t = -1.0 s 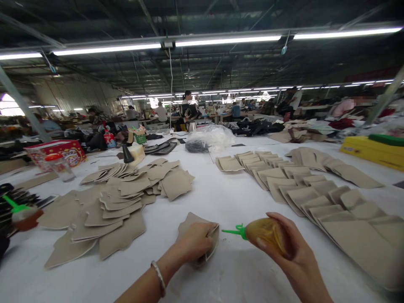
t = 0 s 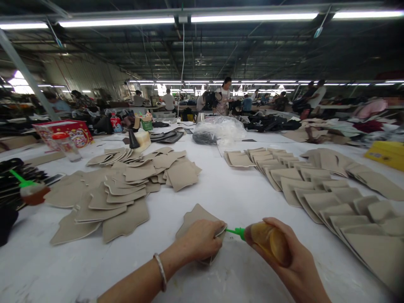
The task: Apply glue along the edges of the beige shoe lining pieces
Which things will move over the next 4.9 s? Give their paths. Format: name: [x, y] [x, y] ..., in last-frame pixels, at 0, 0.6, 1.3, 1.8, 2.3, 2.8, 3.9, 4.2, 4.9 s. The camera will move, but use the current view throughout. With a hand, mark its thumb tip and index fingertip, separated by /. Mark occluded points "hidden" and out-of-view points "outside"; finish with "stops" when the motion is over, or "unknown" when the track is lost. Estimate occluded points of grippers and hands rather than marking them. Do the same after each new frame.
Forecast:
amber glue bottle with green nozzle: [265, 239] [269, 236] [269, 241] [265, 269] [270, 258] [268, 268] [268, 273] [266, 273] [272, 242]
left hand: [216, 242]/[224, 237] [215, 242]/[225, 235] [214, 238]/[226, 230] [215, 239]/[226, 230] [215, 240]/[225, 229] stops
right hand: [259, 241]/[264, 222] [262, 238]/[270, 222] [263, 245]/[270, 228] [265, 261]/[268, 240] [265, 263]/[271, 241] [266, 264]/[269, 243] [266, 272]/[269, 249] [265, 272]/[268, 249] [276, 238]/[270, 226]

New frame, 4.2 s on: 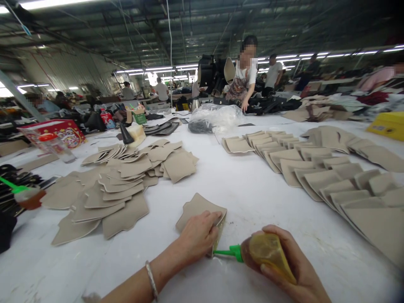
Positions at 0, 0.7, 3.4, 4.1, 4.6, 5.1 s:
amber glue bottle with green nozzle: [265, 255] [271, 224] [318, 218] [321, 219] [317, 219] [324, 220]
beige shoe lining piece: [201, 221] [200, 222] [244, 152] stops
beige shoe lining piece: [180, 165] [180, 165] [180, 165] [192, 211] stops
left hand: [214, 226]/[222, 216] [214, 223]/[222, 214] [180, 215]/[165, 196] [197, 235]/[201, 223] [198, 232]/[201, 225] [198, 230]/[200, 224]
right hand: [264, 254]/[267, 231] [275, 221]/[269, 209] [332, 211]/[309, 206] [332, 215]/[316, 205] [331, 215]/[311, 206] [342, 218]/[311, 205]

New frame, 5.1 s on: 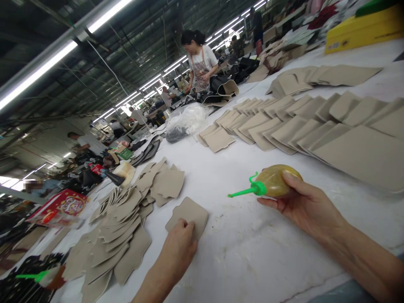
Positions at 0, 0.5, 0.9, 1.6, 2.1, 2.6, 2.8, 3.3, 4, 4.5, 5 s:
amber glue bottle with green nozzle: [276, 181] [272, 184] [244, 206] [222, 217] [224, 210] [227, 209] [230, 214] [232, 219] [234, 223] stops
beige shoe lining piece: [187, 220] [184, 221] [189, 233] [187, 235] stops
left hand: [191, 240]/[194, 232] [189, 230]/[198, 223] [198, 228]/[206, 211] [198, 231]/[207, 223] [199, 230]/[207, 220] [199, 230]/[207, 220] [199, 230]/[206, 217] [198, 230]/[205, 214] stops
right hand: [280, 176]/[267, 170] [274, 177]/[262, 174] [241, 209]/[244, 186] [220, 222]/[215, 202] [218, 214]/[220, 195] [222, 214]/[225, 194] [225, 216]/[227, 195] [226, 226]/[228, 203] [229, 228]/[232, 206] [232, 227]/[236, 204] [232, 223]/[234, 202]

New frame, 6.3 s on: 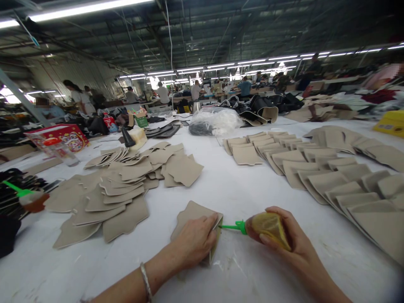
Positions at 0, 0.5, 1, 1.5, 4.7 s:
amber glue bottle with green nozzle: [266, 229] [267, 259] [267, 247] [266, 227] hidden
beige shoe lining piece: [196, 230] [196, 231] [197, 229] [196, 230] [247, 157]
beige shoe lining piece: [185, 169] [185, 169] [185, 169] [185, 169] [186, 226]
left hand: [214, 230]/[220, 218] [215, 231]/[219, 217] [215, 231]/[219, 217] [215, 231]/[219, 217] [203, 237]/[197, 222]
right hand: [262, 230]/[268, 213] [265, 255]/[267, 233] [264, 246]/[268, 227] [262, 225]/[264, 210] unknown

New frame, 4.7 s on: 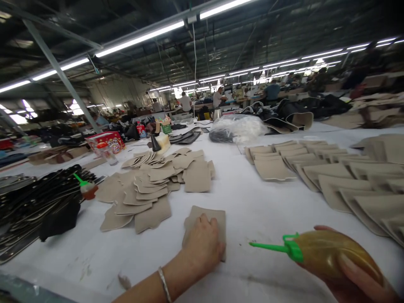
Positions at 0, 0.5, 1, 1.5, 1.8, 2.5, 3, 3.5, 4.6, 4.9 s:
amber glue bottle with green nozzle: hidden [314, 254] [293, 243] [293, 242] [272, 236] [260, 233] [263, 236] [264, 239] [265, 255] [265, 251]
beige shoe lining piece: [205, 231] [201, 227] [201, 227] [200, 226] [200, 230] [196, 229] [196, 230] stops
left hand: [221, 245]/[215, 229] [218, 245]/[217, 229] [217, 237]/[217, 229] [215, 230]/[221, 227] [212, 232]/[221, 233] [214, 233]/[221, 234] [215, 233]/[220, 235] [215, 232]/[224, 230] [215, 232]/[224, 222] [215, 232]/[224, 224]

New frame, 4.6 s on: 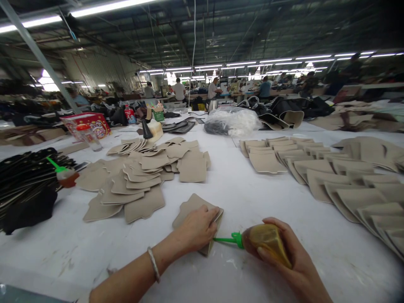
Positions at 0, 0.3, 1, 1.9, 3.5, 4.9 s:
amber glue bottle with green nozzle: [265, 243] [263, 239] [264, 231] [324, 224] [331, 226] [306, 248]
beige shoe lining piece: [198, 221] [198, 221] [199, 220] [203, 224] [281, 176] [281, 176]
beige shoe lining piece: [193, 167] [193, 167] [193, 167] [193, 167] [207, 211] [206, 223]
left hand: [213, 221]/[221, 212] [213, 221]/[221, 213] [214, 221]/[222, 219] [191, 213]/[187, 208] [215, 233]/[216, 219] [219, 231]/[233, 223]
right hand: [260, 247]/[264, 226] [260, 239]/[265, 220] [262, 226]/[267, 210] [333, 218]/[318, 209] [347, 221]/[321, 211] [304, 246]/[311, 226]

